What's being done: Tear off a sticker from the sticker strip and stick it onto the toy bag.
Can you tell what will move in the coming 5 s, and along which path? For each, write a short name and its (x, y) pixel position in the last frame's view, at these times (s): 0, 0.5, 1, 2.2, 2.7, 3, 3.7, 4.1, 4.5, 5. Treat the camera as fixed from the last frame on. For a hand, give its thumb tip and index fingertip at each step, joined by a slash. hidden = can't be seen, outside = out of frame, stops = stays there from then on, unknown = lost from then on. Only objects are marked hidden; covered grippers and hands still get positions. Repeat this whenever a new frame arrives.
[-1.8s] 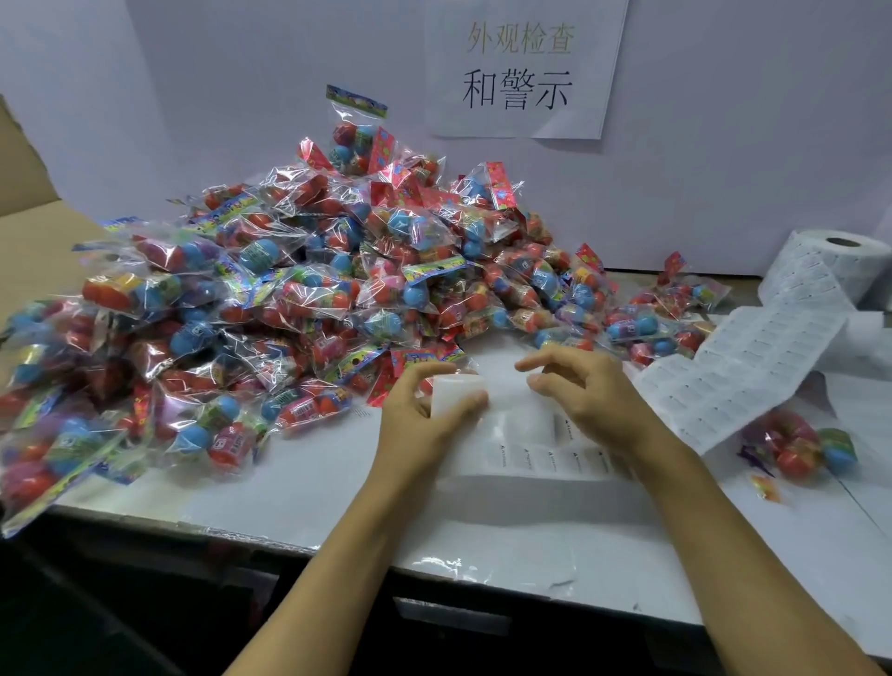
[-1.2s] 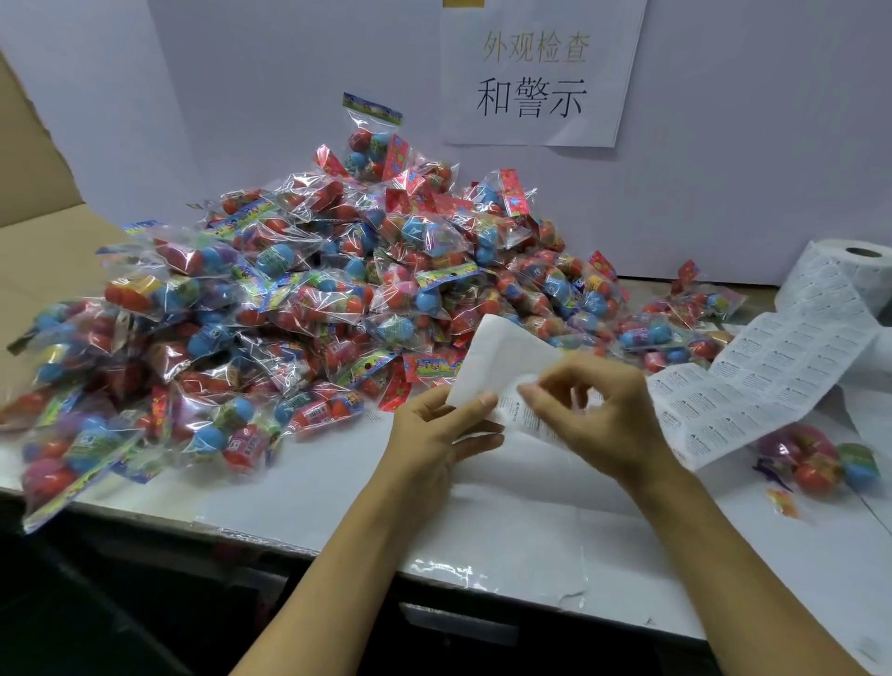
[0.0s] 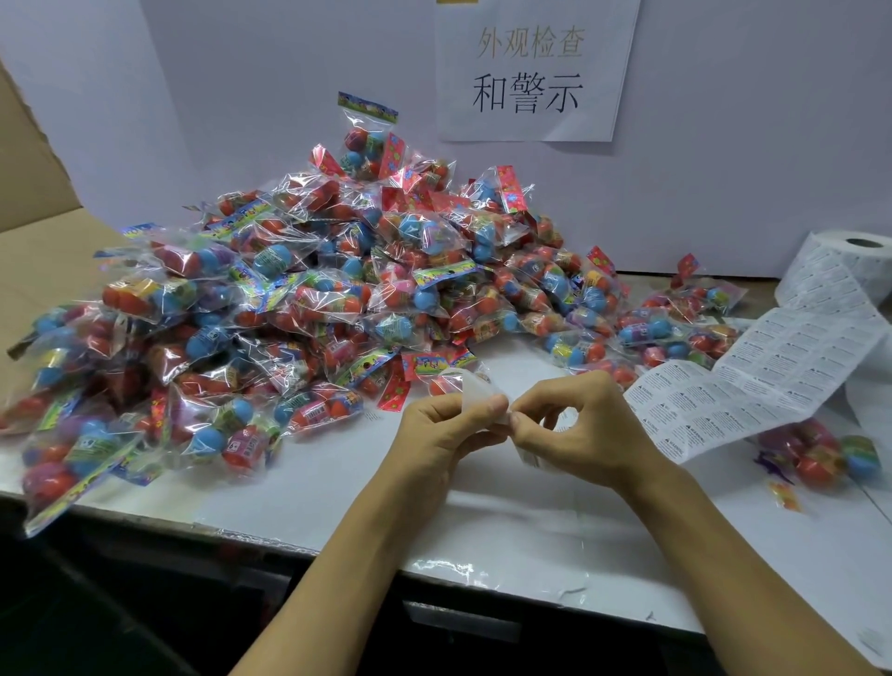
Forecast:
white sticker strip: (676, 407) (685, 410) (705, 436) stops
small white warning sticker: (519, 422) (545, 420) (554, 353) (493, 399) (505, 391) (533, 310) (563, 294) (511, 371) (486, 390) (485, 392)
toy egg bag with blue-green header: (446, 379) (446, 379) (446, 379) (446, 379) (446, 379) (452, 391) (472, 362) (455, 361) stops
left hand: (504, 399)/(515, 413) (501, 415)/(473, 385) (425, 353)/(439, 414) (492, 403)/(476, 377) (482, 394)/(455, 365) (471, 398)/(432, 398) (493, 387)/(487, 376) (461, 375)/(468, 372) stops
right hand: (512, 415)/(504, 424) (536, 388)/(532, 409) (572, 348)/(561, 370) (504, 389)/(506, 403) (515, 389)/(517, 396) (519, 378)/(533, 319) (515, 379)/(560, 304) (528, 371)/(521, 379) (507, 387)/(501, 390) (503, 388)/(502, 393)

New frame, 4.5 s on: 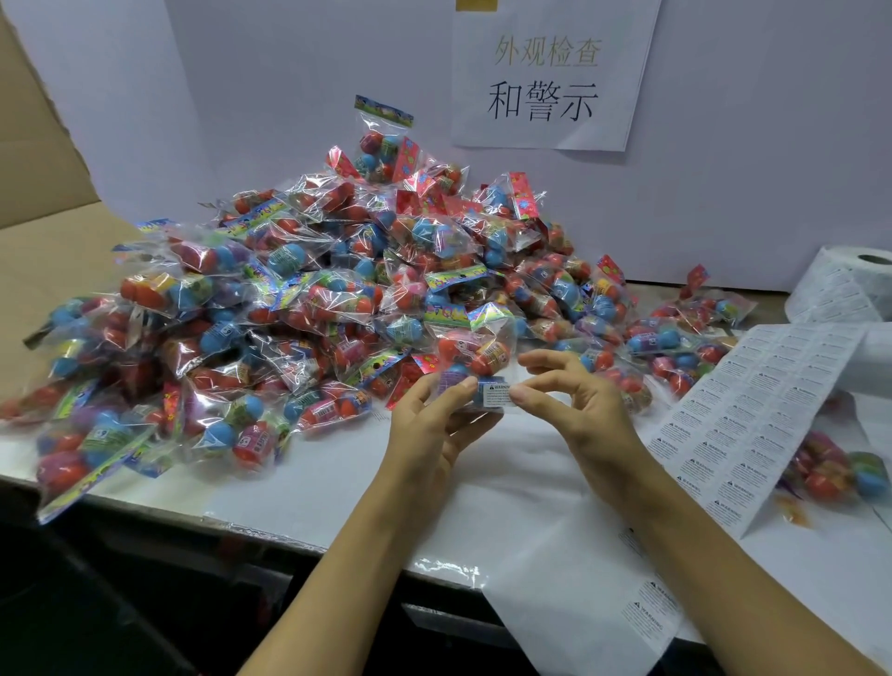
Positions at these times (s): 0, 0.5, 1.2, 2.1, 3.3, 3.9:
left hand: (472, 381)/(476, 378) (477, 381)/(478, 378) (491, 391)/(474, 369) (496, 398)/(490, 377) (481, 379)/(487, 384) (487, 380)/(488, 386)
right hand: (517, 392)/(511, 395) (513, 393)/(512, 398) (508, 391)/(512, 398) (502, 386)/(506, 387) (495, 403)/(497, 378) (505, 380)/(499, 386)

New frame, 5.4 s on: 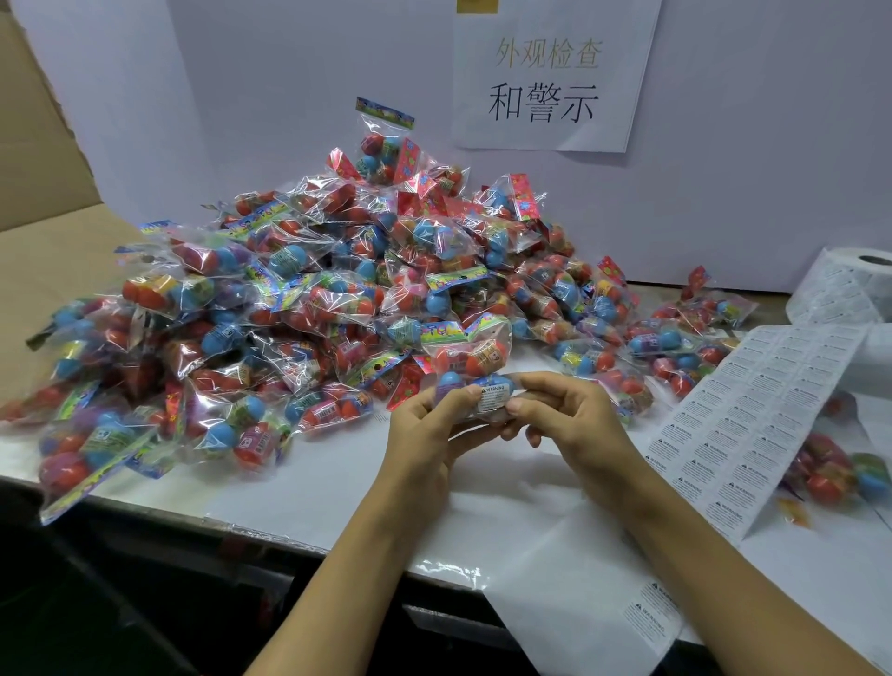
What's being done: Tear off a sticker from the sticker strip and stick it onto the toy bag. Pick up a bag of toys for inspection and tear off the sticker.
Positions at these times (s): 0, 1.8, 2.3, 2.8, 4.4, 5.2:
small white warning sticker: (491, 399) (661, 517) hidden hidden hidden hidden
toy egg bag with blue-green header: (470, 367) (635, 470) outside hidden hidden hidden
right hand: (511, 404)/(502, 381) (656, 461)/(647, 456) outside (674, 456)/(661, 440) outside outside

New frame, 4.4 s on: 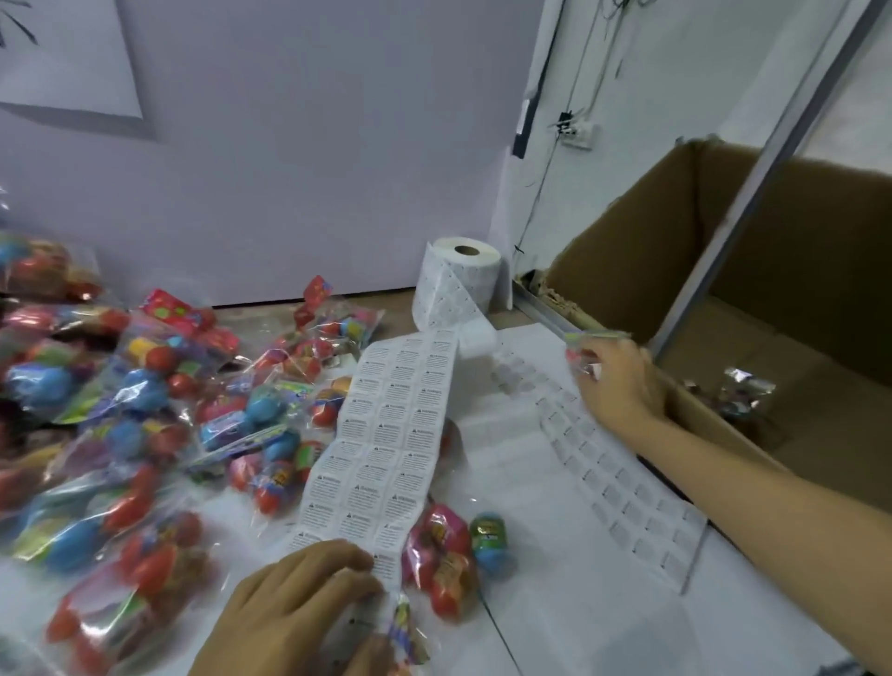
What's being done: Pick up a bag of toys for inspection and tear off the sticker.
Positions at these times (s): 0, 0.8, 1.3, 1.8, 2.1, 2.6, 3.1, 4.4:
right hand: (580, 364)/(576, 349) (576, 509)/(570, 477) outside outside outside outside outside outside

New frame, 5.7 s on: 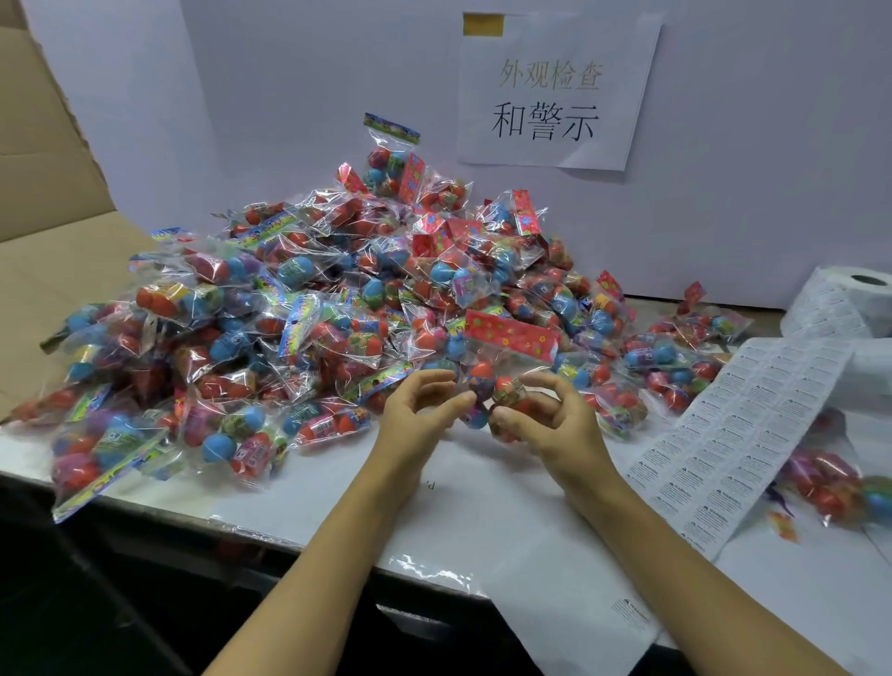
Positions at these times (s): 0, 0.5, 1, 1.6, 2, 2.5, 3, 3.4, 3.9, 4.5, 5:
toy egg bag with red header: (502, 382) (486, 385) (484, 383) (462, 370) (476, 382) (479, 439) (479, 448) (483, 458) (484, 460) (498, 445) (500, 444)
left hand: (476, 396)/(460, 378) (474, 392)/(472, 381) (467, 396)/(469, 387) (467, 394)/(457, 371) (404, 341)/(472, 382) (480, 383)/(479, 389) (484, 405)/(476, 401) (479, 407)/(474, 397) (479, 398)/(485, 407) (457, 374)/(471, 396) (459, 391)/(463, 399)
right hand: (496, 413)/(515, 383) (504, 398)/(502, 378) (511, 391)/(508, 378) (505, 389)/(533, 376) (525, 382)/(533, 368) (506, 398)/(520, 376) (500, 397)/(489, 408) (502, 397)/(494, 421) (503, 396)/(494, 406) (525, 383)/(511, 391) (526, 381)/(514, 393)

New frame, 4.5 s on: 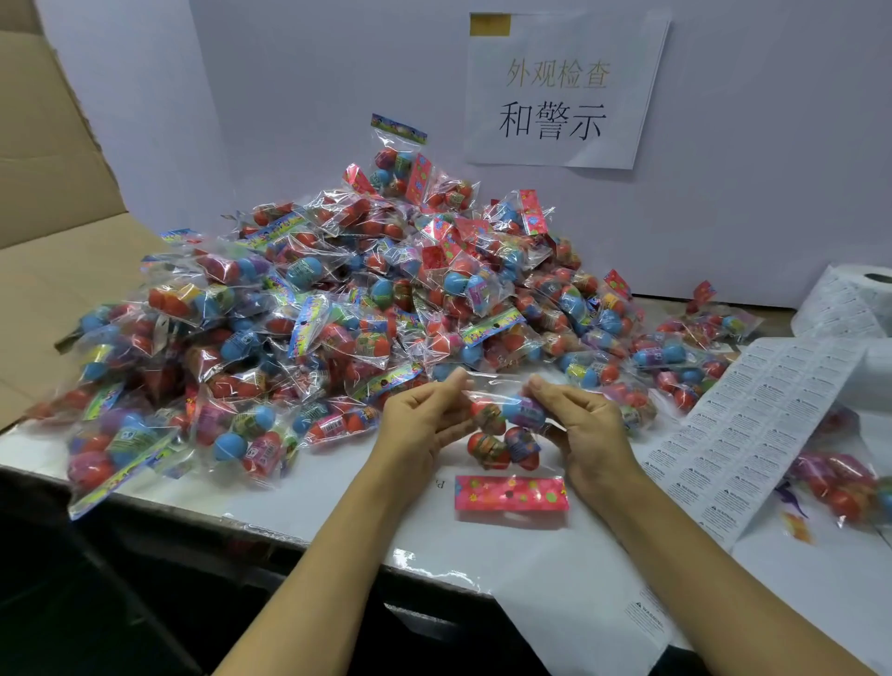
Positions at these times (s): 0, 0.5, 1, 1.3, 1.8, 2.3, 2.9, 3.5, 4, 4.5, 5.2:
toy egg bag with red header: (507, 445) (509, 443) (514, 442) (508, 442) (509, 444) (493, 445) (507, 449) (495, 448) (493, 445) (492, 435) (508, 426)
left hand: (466, 373)/(480, 395) (468, 390)/(472, 398) (470, 395)/(475, 396) (467, 391)/(476, 396) (464, 385)/(476, 391) (458, 382)/(468, 401) (448, 358)/(467, 398) (473, 383)/(489, 393) (483, 406)/(490, 408) (460, 378)/(485, 386) (466, 383)/(476, 390)
right hand: (534, 382)/(520, 390) (535, 380)/(523, 392) (536, 381)/(526, 394) (534, 381)/(521, 392) (530, 384)/(519, 398) (530, 381)/(511, 396) (529, 384)/(516, 396) (509, 398)/(494, 408) (508, 397)/(495, 404) (527, 385)/(512, 393) (494, 420)/(494, 396)

